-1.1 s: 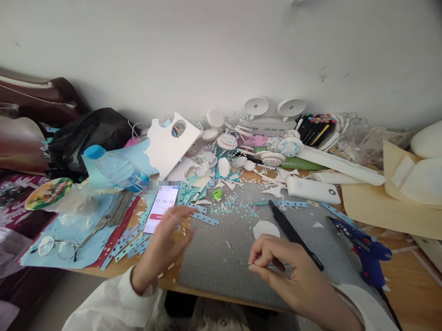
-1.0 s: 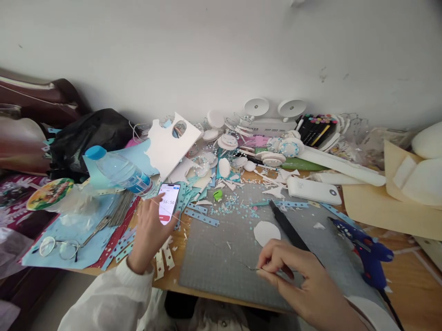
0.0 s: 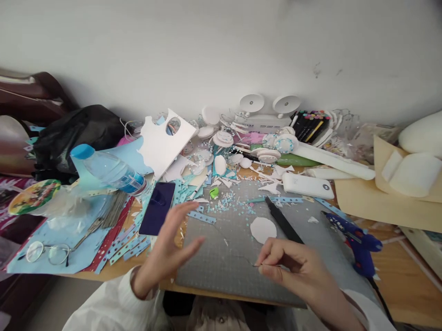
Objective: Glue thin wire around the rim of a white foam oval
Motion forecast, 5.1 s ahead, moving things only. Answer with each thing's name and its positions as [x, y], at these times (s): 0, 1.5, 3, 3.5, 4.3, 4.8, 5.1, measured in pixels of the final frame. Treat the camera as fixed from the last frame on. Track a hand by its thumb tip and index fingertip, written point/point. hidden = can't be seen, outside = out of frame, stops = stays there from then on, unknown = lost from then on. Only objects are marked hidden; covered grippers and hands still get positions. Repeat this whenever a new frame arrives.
thin metal wire: [250, 263] [227, 265] [229, 259] [226, 259] [228, 257] [232, 259] [229, 253]
left hand: [202, 233]/[199, 206] [220, 256]/[216, 263] [216, 249]/[207, 264] [212, 246]/[204, 261] [214, 246]/[209, 265] [215, 258]/[216, 235] [211, 245]/[206, 256]
right hand: [259, 264]/[271, 276] [238, 285]/[234, 272] [259, 272]/[241, 267] [240, 270]/[247, 273] [249, 255]/[242, 257] [251, 257]/[252, 268] [255, 262]/[240, 263]

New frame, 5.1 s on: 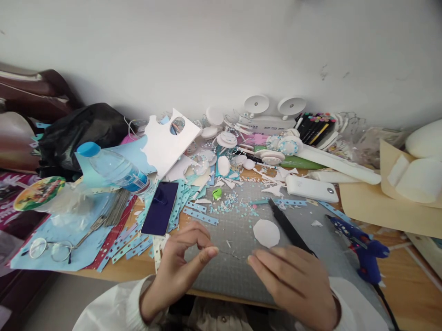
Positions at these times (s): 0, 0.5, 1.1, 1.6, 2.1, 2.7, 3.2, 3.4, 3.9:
thin metal wire: [233, 255] [230, 259] [231, 255] [229, 248] [225, 252] [226, 244] [231, 257] [232, 256] [226, 255]
left hand: [215, 246]/[210, 257] [211, 253]/[211, 258] [213, 259]/[213, 264] [210, 243]/[204, 257] [207, 253]/[207, 256] [208, 235]/[200, 249] [216, 253]/[214, 259] [214, 253]/[215, 252] [207, 241]/[203, 253]
right hand: [261, 264]/[246, 266] [246, 270]/[245, 266] [248, 257]/[246, 245] [257, 253]/[255, 260] [245, 262]/[246, 263] [258, 254]/[243, 251] [255, 259]/[252, 262] [253, 263]/[258, 271] [253, 267]/[256, 283]

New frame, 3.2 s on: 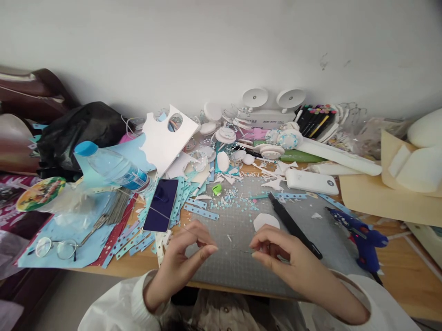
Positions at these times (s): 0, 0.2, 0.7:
left hand: [216, 247]/[214, 252] [214, 247]/[215, 246] [207, 236]/[203, 248]
right hand: [254, 251]/[252, 254] [253, 256]/[258, 263] [253, 259]/[256, 275]

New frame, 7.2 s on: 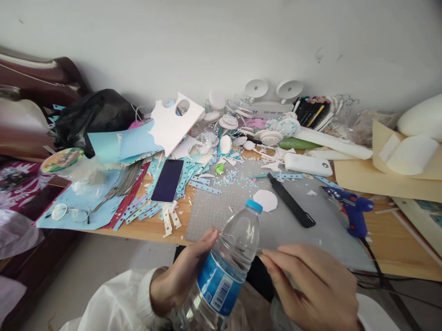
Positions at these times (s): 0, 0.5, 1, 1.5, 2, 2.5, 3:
thin metal wire: [240, 255] [233, 247] [253, 275] [238, 236] [237, 245] [241, 254] [240, 260]
clear water bottle with blue cap: [224, 269] [219, 265] [233, 291] [219, 272] [222, 266] [225, 276] [223, 283]
left hand: [218, 232]/[223, 240] [218, 231]/[237, 262] [234, 256]/[238, 269] [226, 228]/[235, 242] [223, 227]/[238, 228] [226, 237]/[242, 235] [225, 244]/[246, 228]
right hand: [269, 254]/[266, 261] [257, 251]/[256, 275] [247, 242]/[261, 245] [247, 211]/[258, 220] [263, 243]/[265, 212] [270, 261]/[255, 215] [264, 272]/[251, 224]

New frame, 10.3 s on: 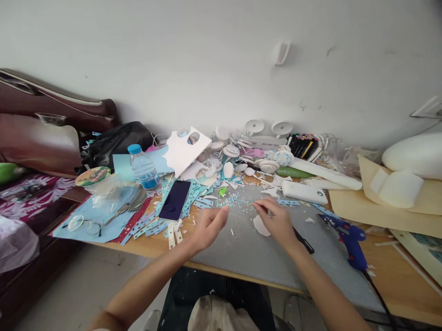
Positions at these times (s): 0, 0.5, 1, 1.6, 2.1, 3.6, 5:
thin metal wire: [251, 204] [322, 234] [308, 213] hidden hidden hidden hidden
white foam oval: [262, 225] [266, 223] [258, 216] [222, 233] [226, 239] [228, 249] [221, 248]
black utility knife: [299, 237] [299, 237] [299, 237] [299, 237] [289, 230] [256, 280] [258, 277]
left hand: [227, 206]/[218, 229] [272, 235]/[266, 217] [262, 224]/[266, 206] [221, 244]/[225, 217] [232, 247]/[236, 220] [230, 265]/[234, 250] [232, 260]/[236, 234]
right hand: [255, 204]/[253, 209] [345, 241]/[340, 245] [326, 230]/[320, 230] [255, 214]/[253, 208] [275, 222]/[276, 219] [247, 257]/[250, 250] [250, 254]/[252, 245]

